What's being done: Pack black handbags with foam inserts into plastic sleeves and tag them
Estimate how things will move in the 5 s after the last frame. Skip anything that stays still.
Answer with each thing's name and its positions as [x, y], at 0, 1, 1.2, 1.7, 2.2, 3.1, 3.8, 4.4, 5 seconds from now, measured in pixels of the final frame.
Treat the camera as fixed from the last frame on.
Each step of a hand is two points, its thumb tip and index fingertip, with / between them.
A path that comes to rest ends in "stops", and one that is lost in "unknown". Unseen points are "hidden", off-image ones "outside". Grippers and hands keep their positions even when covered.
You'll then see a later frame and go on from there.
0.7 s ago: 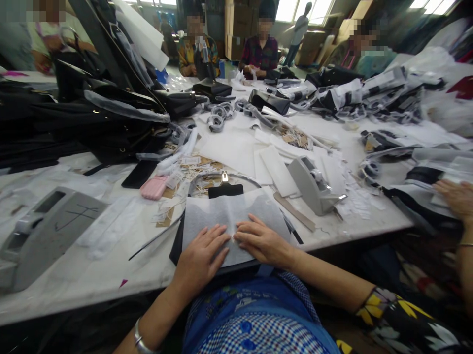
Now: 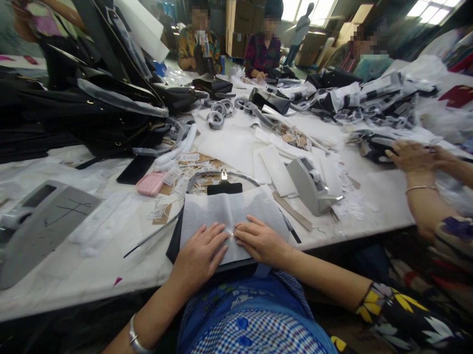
thin white protective sheet: [230, 222] [227, 216] [226, 210] [229, 215] [235, 218] [238, 227] [233, 237] [230, 236] [230, 232]
left hand: [225, 248]/[230, 235] [202, 233]/[213, 225] [216, 213]/[219, 205] [218, 208]/[212, 212] [222, 211]/[229, 210] [236, 244]/[236, 217] [226, 250]/[238, 243] [232, 262]/[239, 248] [232, 264]/[238, 245]
right hand: [239, 242]/[232, 239] [242, 232]/[235, 214] [244, 208]/[239, 201] [244, 204]/[242, 205] [242, 206]/[229, 198] [222, 187]/[220, 180] [239, 236]/[228, 235] [234, 236]/[229, 236] [255, 184]/[250, 179]

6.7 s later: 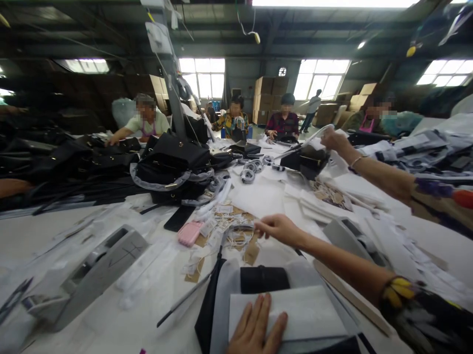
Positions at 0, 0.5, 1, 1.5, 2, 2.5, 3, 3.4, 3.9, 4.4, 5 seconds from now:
rectangular white foam pad: [287, 317] [286, 315] [285, 313] [286, 313] [302, 315] [301, 312] [304, 322] [303, 321] [299, 321] [282, 323] [285, 314]
long white foam tube: [220, 202] [231, 186] [249, 160] outside outside [312, 337] [311, 345] [312, 343] [313, 348] hidden hidden

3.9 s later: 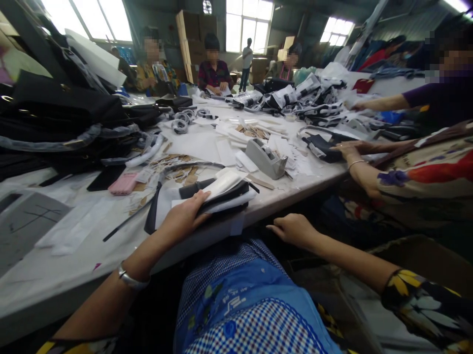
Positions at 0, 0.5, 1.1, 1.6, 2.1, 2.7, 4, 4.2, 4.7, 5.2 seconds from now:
black handbag with gold clasp: [200, 200] [199, 201] [200, 198] [200, 199] [198, 198] [189, 178] [187, 183] [189, 188] [184, 206] [183, 207]
thin white protective sheet: [192, 198] [195, 196] [196, 196] [197, 195] [194, 194] [169, 168] [173, 180] [178, 185] [180, 204] [179, 205]
rectangular white foam pad: [214, 189] [205, 196] [207, 194] [207, 195] [205, 194] [180, 157] [184, 175] [190, 181] [191, 204] [190, 205]
long white foam tube: [228, 203] hidden hidden hidden hidden [199, 168] [205, 174] [211, 178] hidden hidden
translucent plastic strip: hidden [236, 224] [236, 224] [237, 222] [228, 220] [235, 204] [236, 222] [236, 225] [212, 180] [211, 177]
left hand: [208, 213]/[208, 192] [204, 212]/[212, 195] [209, 212]/[220, 197] [209, 213]/[221, 195] [211, 214]/[218, 193] [184, 195]/[174, 168] [184, 199]/[185, 173] [188, 202]/[198, 180] [189, 221]/[205, 206] [186, 225]/[204, 210]
right hand: [270, 226]/[275, 230] [233, 199]/[219, 195] [238, 200]/[226, 196] [237, 212]/[234, 213] [226, 214]/[230, 217] [235, 207]/[230, 196] unknown

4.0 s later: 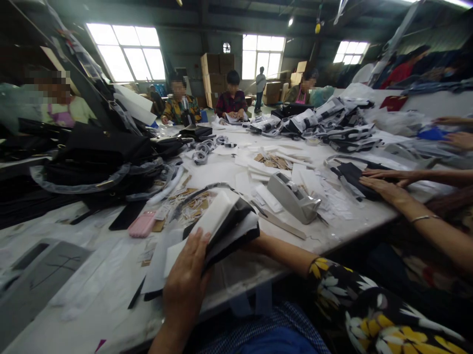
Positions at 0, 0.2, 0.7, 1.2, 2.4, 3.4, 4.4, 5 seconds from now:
black handbag with gold clasp: [207, 241] [208, 247] [202, 272] [201, 271] [204, 270] [203, 271] [198, 267] [202, 271]
thin white protective sheet: [192, 238] [197, 243] [197, 269] [196, 268] [199, 265] [199, 264] [193, 262] [199, 265]
rectangular white foam pad: [203, 231] [210, 236] [210, 269] [209, 269] [207, 266] [208, 266] [203, 270] [209, 266]
long white foam tube: [229, 239] [238, 245] hidden hidden hidden hidden hidden hidden
translucent plastic strip: [262, 287] [263, 293] [232, 221] [230, 216] [238, 276] [231, 255] [231, 246] [232, 253]
left hand: [202, 259]/[206, 234] [206, 263]/[219, 239] [207, 297]/[227, 273] [203, 300]/[225, 278] [220, 305]/[230, 266] [230, 284]/[236, 271] [233, 289]/[240, 269] [233, 288]/[241, 270]

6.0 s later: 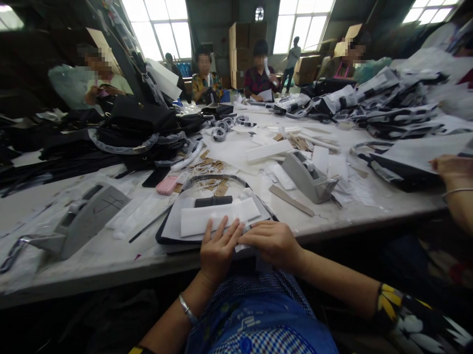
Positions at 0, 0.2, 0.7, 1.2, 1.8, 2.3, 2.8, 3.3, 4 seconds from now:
black handbag with gold clasp: [214, 218] [212, 217] [208, 218] [209, 220] [208, 221] [210, 218] [211, 218] [209, 219] [205, 219]
thin white protective sheet: [212, 213] [209, 213] [205, 214] [205, 215] [202, 216] [203, 213] [205, 213] [204, 214] [199, 215]
rectangular white foam pad: [220, 216] [217, 216] [213, 217] [214, 217] [212, 220] [213, 218] [213, 219] [215, 217] [209, 220]
translucent plastic strip: [242, 231] [239, 214] [238, 215] [241, 212] [237, 213] [239, 213] [239, 215] [237, 217] [237, 218]
piece of clear tape: hidden hidden hidden hidden [316, 175] [336, 176] [333, 195] [252, 219] [233, 209]
left hand: [238, 237]/[244, 226] [235, 236]/[241, 229] [233, 234]/[238, 227] [232, 234]/[241, 224] [228, 236]/[241, 225] [233, 238]/[242, 225] [231, 238]/[243, 225] [233, 233]/[240, 223] [233, 233]/[241, 228]
right hand: [250, 240]/[238, 242] [243, 218]/[237, 220] [237, 216]/[240, 217] [243, 209]/[243, 205] [310, 167]/[316, 173] [343, 161]/[339, 170] [333, 192]/[336, 196] [258, 221]/[257, 223] [240, 218]/[237, 213]

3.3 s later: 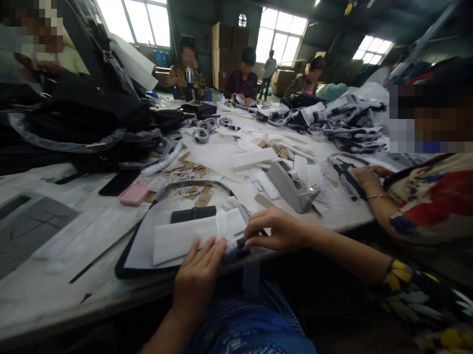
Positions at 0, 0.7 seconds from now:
piece of clear tape: [242, 239] [218, 222]
right hand: [250, 242]/[248, 243] [226, 233]/[223, 228]

